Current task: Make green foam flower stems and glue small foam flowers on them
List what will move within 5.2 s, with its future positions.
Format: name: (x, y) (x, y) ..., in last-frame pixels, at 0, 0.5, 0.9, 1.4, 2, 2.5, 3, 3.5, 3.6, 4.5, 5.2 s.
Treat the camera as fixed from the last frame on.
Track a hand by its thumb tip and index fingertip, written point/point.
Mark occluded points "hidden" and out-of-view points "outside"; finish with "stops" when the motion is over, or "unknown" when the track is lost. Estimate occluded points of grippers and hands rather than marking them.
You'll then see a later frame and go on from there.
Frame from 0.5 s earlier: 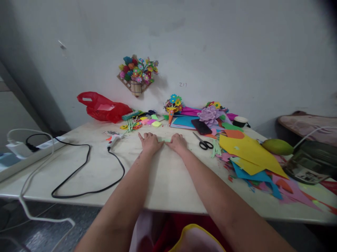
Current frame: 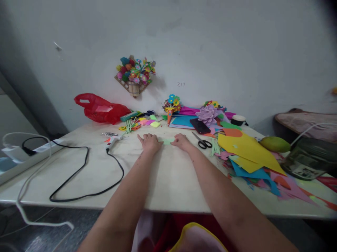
right hand: (171, 143)/(174, 145) (169, 143)/(171, 145) (171, 143)/(173, 144) (176, 144)/(179, 145) (177, 144)/(182, 145) (178, 144)/(183, 141) (169, 143)/(174, 135) (182, 141)/(183, 135) (182, 139)/(182, 134) (166, 143)/(166, 143) (163, 143)/(166, 144)

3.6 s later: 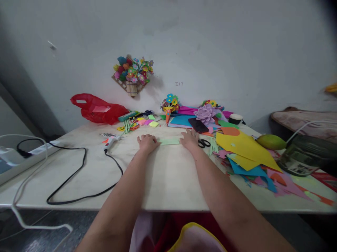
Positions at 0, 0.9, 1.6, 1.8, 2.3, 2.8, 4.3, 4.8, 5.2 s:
light green foam strip: (168, 141) (163, 141) stops
left hand: (161, 143)/(156, 144) (160, 142)/(156, 142) (160, 143)/(156, 143) (160, 143)/(156, 144) (157, 143)/(152, 145) (153, 142)/(148, 144) (157, 142)/(151, 135) (144, 143)/(140, 135) (153, 138)/(147, 129)
right hand: (181, 139)/(181, 134) (165, 143)/(164, 143) (162, 143)/(165, 144) stops

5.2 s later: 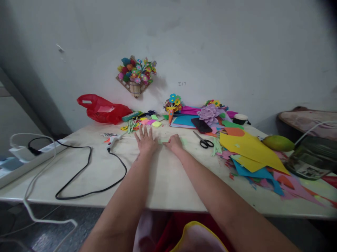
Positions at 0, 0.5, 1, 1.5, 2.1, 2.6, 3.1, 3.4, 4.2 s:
light green foam strip: (163, 141) (165, 141) (164, 141) (164, 141) (168, 141) (164, 143) (170, 148) (171, 148) (174, 143)
left hand: (156, 138)/(150, 128) (162, 141)/(158, 134) (147, 139)/(143, 132) (149, 132)/(149, 134) (153, 134)/(153, 137) (161, 135)/(159, 140) (171, 141)/(168, 142) (173, 143)/(169, 146) (171, 149)/(164, 150)
right hand: (164, 143)/(169, 143) (166, 143)/(168, 143) (170, 145)/(170, 144) (171, 144)/(170, 144) (168, 142)/(170, 144) (168, 137)/(167, 138) (171, 132)/(173, 134) (172, 130)/(172, 133) (174, 132)/(176, 133)

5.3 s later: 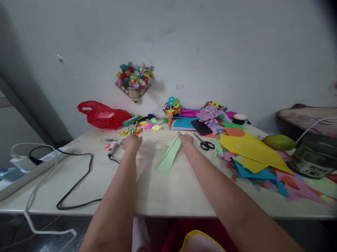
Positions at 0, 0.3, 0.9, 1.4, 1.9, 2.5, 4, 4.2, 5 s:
light green foam strip: (172, 152) (167, 150) (157, 147) (149, 151) (161, 144) (163, 146) stops
white corded hot glue gun: (114, 146) (115, 144) (129, 131) (175, 132) (182, 132) (186, 134) (184, 135) stops
left hand: (142, 137)/(139, 139) (117, 147)/(113, 146) (131, 135)/(125, 134) (173, 140)/(170, 137) (155, 145)/(154, 144) (156, 147)/(159, 145) stops

